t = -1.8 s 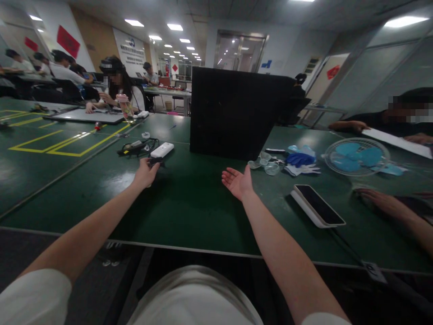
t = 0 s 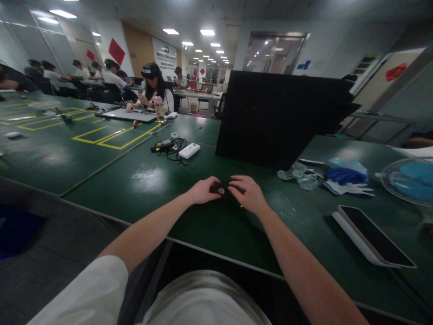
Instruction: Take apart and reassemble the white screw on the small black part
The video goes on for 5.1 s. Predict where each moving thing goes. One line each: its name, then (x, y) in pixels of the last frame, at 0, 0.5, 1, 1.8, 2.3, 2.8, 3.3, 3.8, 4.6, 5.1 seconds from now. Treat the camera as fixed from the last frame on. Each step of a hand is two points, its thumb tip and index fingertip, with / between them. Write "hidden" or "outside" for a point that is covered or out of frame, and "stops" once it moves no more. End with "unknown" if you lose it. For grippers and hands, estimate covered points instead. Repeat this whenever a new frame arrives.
small black plastic housing: (219, 189) (219, 189) (219, 189) (219, 191) (219, 192) (222, 193) (207, 185) (174, 172) (251, 192) (222, 175)
white screw shaft with gear: hidden (247, 206) (231, 187) (228, 193) (228, 194) (230, 193) (216, 186) (184, 177) (218, 186) (246, 193)
small round white gear: (221, 190) (219, 189) (221, 191) (222, 193) (221, 193) (223, 194) (209, 184) (179, 181) stops
left hand: (220, 197)/(220, 184) (218, 194)/(217, 183) (221, 196)/(220, 184) (221, 198)/(222, 187) (222, 199)/(222, 187) (223, 198)/(222, 188) (208, 189)/(209, 180) (169, 177)/(176, 170) (251, 197)/(245, 187) (223, 177)/(219, 167)
right hand: (231, 190)/(229, 186) (249, 210)/(246, 206) (232, 187)/(231, 184) (231, 193)/(229, 195) (258, 180)/(243, 182) (283, 182)/(257, 176) (280, 180)/(253, 173) (281, 178)/(252, 173) (301, 180)/(272, 173) (242, 193)/(242, 189)

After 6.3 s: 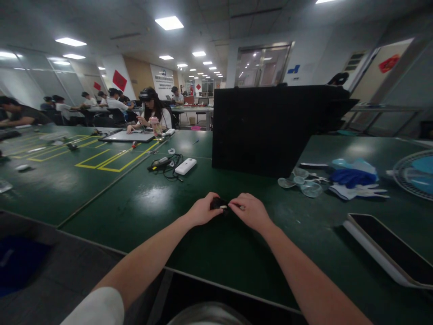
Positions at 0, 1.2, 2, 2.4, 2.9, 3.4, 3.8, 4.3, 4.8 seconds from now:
small black plastic housing: (218, 204) (217, 197) (217, 202) (218, 204) (218, 205) (218, 204) (218, 205) (174, 191) (174, 182)
white screw shaft with gear: hidden (244, 210) (232, 203) (228, 206) (229, 207) (228, 206) (228, 206) (182, 195) (180, 194)
small round white gear: (223, 207) (216, 198) (216, 202) (219, 204) (221, 206) (220, 205) (220, 205) hidden hidden
left hand: (222, 210)/(220, 199) (219, 203)/(216, 193) (218, 207)/(216, 196) (221, 211)/(220, 199) (222, 212)/(221, 199) (222, 211)/(220, 199) (222, 212)/(220, 199) (175, 197)/(181, 191) (176, 182)/(169, 177)
right hand: (231, 204)/(229, 205) (243, 202)/(251, 201) (238, 207)/(234, 204) (233, 206)/(230, 207) (233, 206)/(231, 209) (231, 197)/(231, 203) (275, 185)/(251, 187) stops

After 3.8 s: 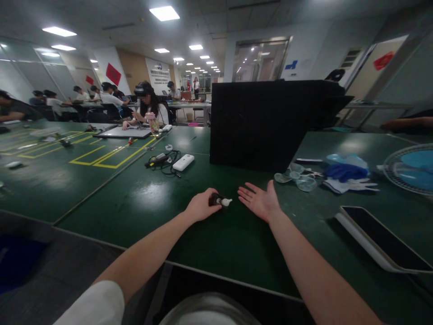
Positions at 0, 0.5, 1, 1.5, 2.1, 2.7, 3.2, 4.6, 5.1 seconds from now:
small black plastic housing: (216, 200) (173, 186) (173, 177) (245, 200) (211, 190) (215, 198) (218, 197) (219, 200) (203, 191)
white screw shaft with gear: (226, 201) (180, 191) (179, 190) hidden hidden hidden (237, 205) (228, 204) (212, 191)
small round white gear: (219, 200) hidden hidden hidden (230, 205) (219, 199) (216, 198) (223, 202) (205, 191)
left hand: (220, 206)/(218, 194) (173, 192)/(179, 187) (174, 177)/(167, 173) (247, 204)/(242, 193) (212, 196)/(209, 185) (219, 205)/(219, 194) (216, 202)/(215, 191) (221, 207)/(223, 194) (205, 196)/(204, 186)
right hand: (272, 180)/(249, 182) (269, 179)/(247, 182) (270, 179)/(248, 182) (297, 184)/(268, 180) (228, 210)/(225, 202) (220, 203)/(219, 203) (239, 211)/(245, 211) (229, 205)/(228, 205) (271, 178)/(257, 185)

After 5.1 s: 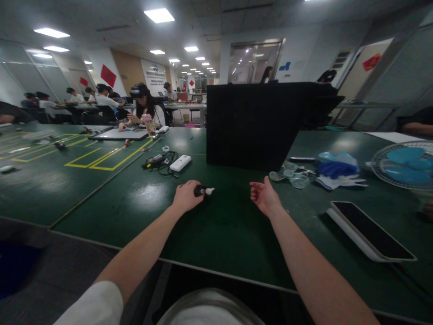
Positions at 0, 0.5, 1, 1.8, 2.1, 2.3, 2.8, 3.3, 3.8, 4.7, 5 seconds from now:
small black plastic housing: (200, 190) (191, 185) (183, 179) (208, 187) (208, 197) (209, 199) stops
white screw shaft with gear: (209, 190) (178, 188) (194, 191) (227, 197) (225, 196) (225, 196) (229, 194) (232, 189) (221, 200) stops
small round white gear: (202, 191) (192, 195) (182, 199) (182, 199) (223, 212) (222, 203) (214, 202) (210, 199) (213, 201) stops
left hand: (203, 195)/(201, 186) (169, 193)/(177, 185) (184, 180)/(178, 173) (209, 188)/(203, 180) (208, 202)/(208, 191) (211, 205)/(211, 193) (213, 207)/(212, 194) (210, 203)/(209, 191) (212, 206)/(212, 193) stops
right hand: (266, 177)/(253, 184) (263, 177)/(251, 184) (264, 177)/(251, 184) (228, 203)/(231, 202) (224, 214)/(223, 214) (224, 206)/(224, 207) (230, 198)/(232, 194) (235, 193)/(235, 193) (223, 200)/(222, 201) (268, 177)/(247, 181) (274, 180)/(253, 181)

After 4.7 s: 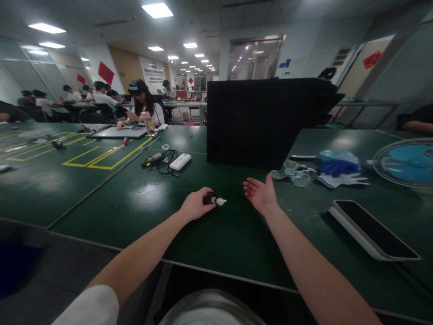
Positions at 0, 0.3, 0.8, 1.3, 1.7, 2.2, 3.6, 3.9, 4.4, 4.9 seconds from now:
small black plastic housing: (210, 199) (211, 199) (187, 188) (167, 179) (228, 188) (216, 187) (215, 197) stops
white screw shaft with gear: (221, 201) (221, 200) (179, 190) (179, 188) (179, 188) (179, 188) (246, 209) (248, 201) (227, 198) (223, 197)
small round white gear: (214, 200) (214, 199) (190, 198) (167, 198) (167, 198) (167, 198) (216, 197) stops
left hand: (214, 205)/(213, 193) (214, 205)/(212, 193) (173, 194)/(181, 187) (169, 179)/(162, 175) (230, 193)/(225, 183) (217, 189)/(213, 179) (215, 202)/(213, 190) stops
right hand: (270, 175)/(248, 180) (275, 178)/(254, 179) (271, 177)/(254, 178) (272, 178)/(254, 179) (281, 180)/(258, 179) (236, 194)/(237, 190) (244, 215)/(239, 205) (245, 205)/(243, 201) (223, 205)/(223, 191) (224, 202)/(221, 194)

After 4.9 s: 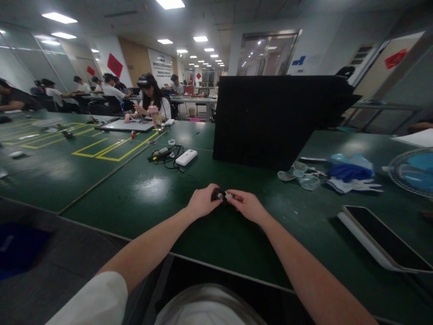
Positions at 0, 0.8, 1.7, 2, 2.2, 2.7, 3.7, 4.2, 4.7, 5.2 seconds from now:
small black plastic housing: (219, 195) (219, 196) (180, 181) (168, 177) (180, 172) (252, 191) (222, 195) (224, 196) stops
white screw shaft with gear: (229, 195) (228, 198) (188, 185) (188, 181) (188, 181) hidden hidden hidden hidden (251, 190)
small round white gear: (220, 196) (223, 197) (197, 193) (188, 192) (188, 192) (201, 193) (228, 195) (227, 199) stops
left hand: (221, 200)/(219, 189) (222, 202)/(221, 191) (179, 192)/(185, 182) (171, 180)/(167, 171) (181, 171)/(174, 169) (256, 195)/(247, 186) (224, 203)/(224, 190) stops
right hand: (230, 200)/(226, 192) (232, 194)/(231, 193) (276, 177)/(261, 180) (281, 177)/(263, 179) (282, 177)/(262, 179) (291, 179)/(267, 179) (230, 199)/(227, 197) (240, 194)/(240, 191) (240, 189)/(236, 185) (254, 192)/(247, 187)

